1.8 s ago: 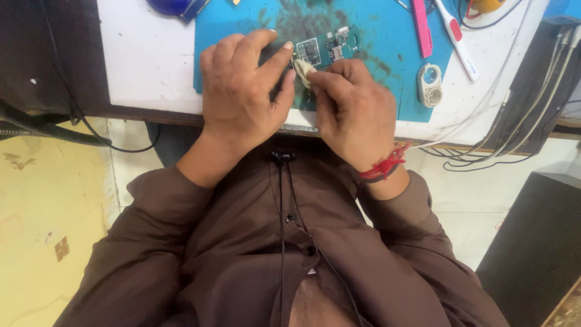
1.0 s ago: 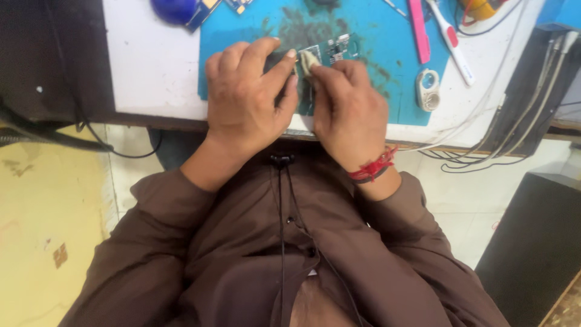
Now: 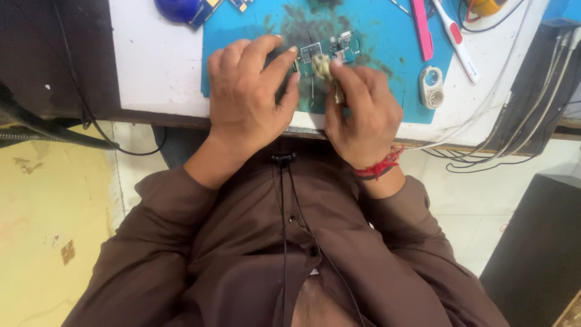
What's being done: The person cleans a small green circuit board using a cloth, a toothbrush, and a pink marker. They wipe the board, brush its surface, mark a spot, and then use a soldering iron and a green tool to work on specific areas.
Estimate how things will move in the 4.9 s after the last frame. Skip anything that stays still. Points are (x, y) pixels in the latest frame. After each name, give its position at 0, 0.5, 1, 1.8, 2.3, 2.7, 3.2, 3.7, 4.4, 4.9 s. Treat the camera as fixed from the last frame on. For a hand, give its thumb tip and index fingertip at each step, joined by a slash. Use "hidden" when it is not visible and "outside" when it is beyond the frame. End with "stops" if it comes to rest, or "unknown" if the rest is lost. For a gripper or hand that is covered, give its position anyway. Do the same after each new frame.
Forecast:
stained cloth: (323, 67) (324, 96) (315, 94) (318, 64) (316, 62) (320, 70) (323, 72) (320, 73) (323, 74) (318, 74)
red-handled tweezers: hidden (327, 100) (323, 88) (316, 68) (315, 66) (321, 74) stops
left hand: (290, 80)/(292, 50) (311, 109)/(308, 90) (300, 100)/(306, 80) (298, 83)/(304, 65) (299, 84)/(302, 67) (297, 82)/(302, 65) (296, 81)/(300, 66) (296, 78)/(298, 65) (293, 75)/(297, 62) (292, 76)/(295, 54)
right hand: (332, 88)/(334, 61) (330, 112)/(323, 104) (325, 112)/(319, 102) (322, 92)/(319, 77) (323, 86)/(321, 73) (321, 89)/(320, 79) (328, 91)/(327, 81) (331, 92)/(329, 81) (332, 89)/(329, 80) (330, 88)/(327, 76)

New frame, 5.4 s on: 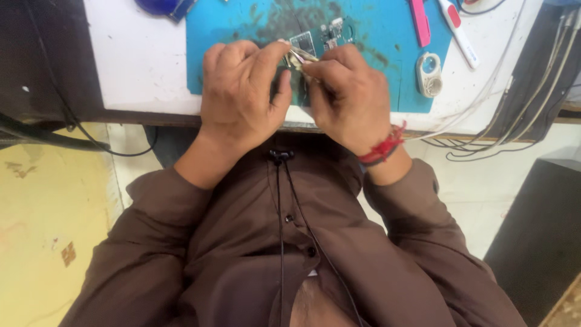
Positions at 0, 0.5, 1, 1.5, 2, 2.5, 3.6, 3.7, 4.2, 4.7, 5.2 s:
stained cloth: (300, 61) (303, 62) (303, 66) (297, 52) (293, 49) (297, 55) (316, 118) (299, 123) (192, 30) (177, 32) (177, 32)
red-handled tweezers: (302, 60) (304, 64) (306, 71) (298, 56) (294, 54) (296, 58) hidden hidden (205, 5) stops
white and red toothbrush: (453, 17) (453, 17) (453, 17) (453, 17) (453, 17) (453, 17) (453, 17) (453, 17) (445, 16) (439, 14) (455, 17)
left hand: (281, 72)/(282, 45) (282, 74)/(279, 45) (279, 83)/(284, 67) (275, 82)/(287, 62) (274, 84)/(287, 69) (273, 85)/(285, 70) (300, 115)/(304, 79) (290, 110)/(301, 90) (169, 53)/outside (275, 70)/(270, 51) (272, 79)/(280, 64)
right hand: (316, 76)/(311, 66) (314, 80)/(311, 72) (311, 83)/(308, 75) (307, 76)/(301, 68) (309, 79)/(301, 69) (307, 80)/(300, 69) (320, 122)/(316, 110) (305, 131)/(306, 119) (407, 24)/(415, 8) (447, 19)/(447, 3) (444, 19)/(453, 17)

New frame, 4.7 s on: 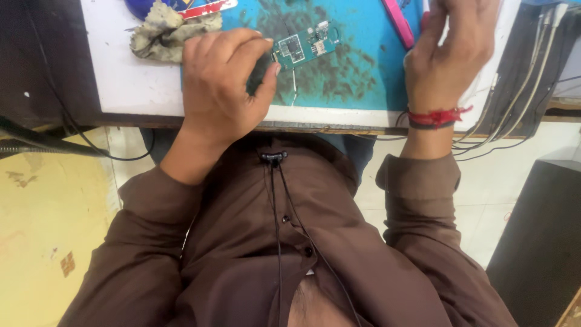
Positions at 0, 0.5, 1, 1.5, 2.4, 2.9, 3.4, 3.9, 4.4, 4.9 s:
small green circuit board: (306, 45) (312, 40) (310, 39) (310, 39) (311, 30) (308, 39) (308, 39) (310, 41) (311, 41) (300, 42)
white and red toothbrush: (427, 9) (443, 12) (310, 66) (321, 91) (303, 67) (341, 81) (329, 69) (324, 39) (338, 76) (372, 50)
left hand: (269, 68)/(264, 49) (267, 77)/(275, 62) (264, 83)/(276, 63) (265, 85)/(275, 63) (266, 85)/(274, 63) (262, 83)/(275, 65) (263, 85)/(275, 67) (265, 88)/(278, 69) (269, 84)/(280, 65) (301, 73)/(304, 20)
right hand: (436, 15)/outside (434, 16)/(442, 13) (326, 90)/(316, 67) (325, 108)/(320, 87) (317, 102)/(303, 75) (346, 108)/(342, 86) (340, 95)/(326, 66) (333, 76)/(323, 45) (344, 103)/(329, 74) (368, 73)/(372, 52)

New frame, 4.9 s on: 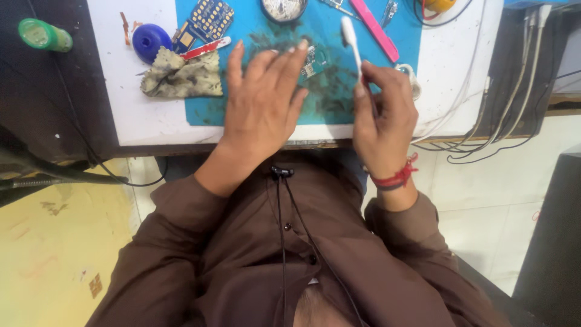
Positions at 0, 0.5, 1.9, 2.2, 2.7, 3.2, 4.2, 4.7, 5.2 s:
small green circuit board: (300, 65) (299, 85) (295, 77) (292, 79) (294, 78) (293, 77) (296, 79) (300, 81) (289, 57)
white and red toothbrush: (361, 69) (357, 95) (334, 73) (332, 73) (338, 76) (343, 83) (369, 12) outside outside
pink marker-like tool: (375, 28) (375, 28) (375, 28) (375, 28) (375, 28) (375, 28) (375, 28) (375, 28) (366, 9)
left hand: (303, 92)/(302, 46) (282, 93)/(298, 73) (287, 106)/(293, 87) (287, 106)/(292, 88) (283, 100)/(288, 85) (284, 102)/(289, 84) (295, 104)/(286, 68) (316, 104)/(306, 48) (289, 95)/(290, 63)
right hand: (363, 88)/(365, 69) (363, 110)/(359, 98) (349, 106)/(337, 91) (350, 111)/(337, 92) (349, 107)/(334, 90) (348, 107)/(332, 91) (373, 56)/(372, 38) (359, 64)/(364, 48) (378, 28)/(378, 19)

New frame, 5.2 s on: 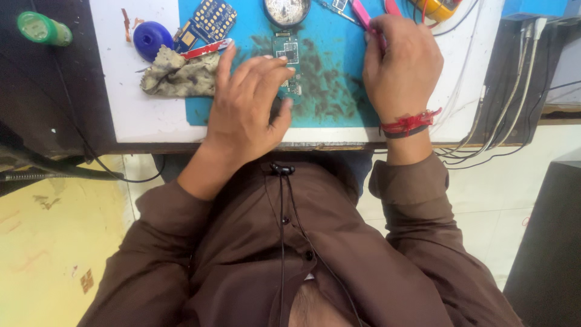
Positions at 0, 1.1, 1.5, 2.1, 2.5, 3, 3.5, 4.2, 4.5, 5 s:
pink marker-like tool: (366, 21) (348, 91) (340, 92) stops
right hand: (377, 35)/(377, 27) (320, 91)/(325, 82) (318, 92)/(321, 87) stops

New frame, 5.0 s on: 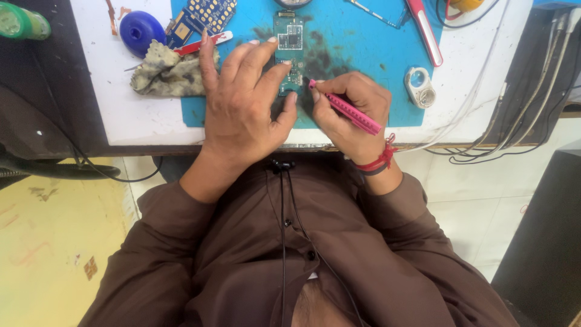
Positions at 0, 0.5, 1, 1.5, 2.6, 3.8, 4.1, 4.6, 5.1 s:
small green circuit board: (289, 53) (289, 53) (288, 52) (289, 52) (300, 57) (300, 57) (300, 57) (289, 47) (290, 47)
pink marker-like tool: (346, 107) (346, 109) (347, 109) (346, 109) (350, 100) (342, 102) (369, 93) (353, 91) (350, 104)
right hand: (318, 94)/(324, 89) (318, 94)/(323, 90) (319, 94)/(323, 90) (319, 93)/(323, 91) (322, 87)/(327, 85) (316, 90)/(322, 83) (342, 87)/(354, 60) (333, 75)/(335, 59) (328, 81)/(329, 75)

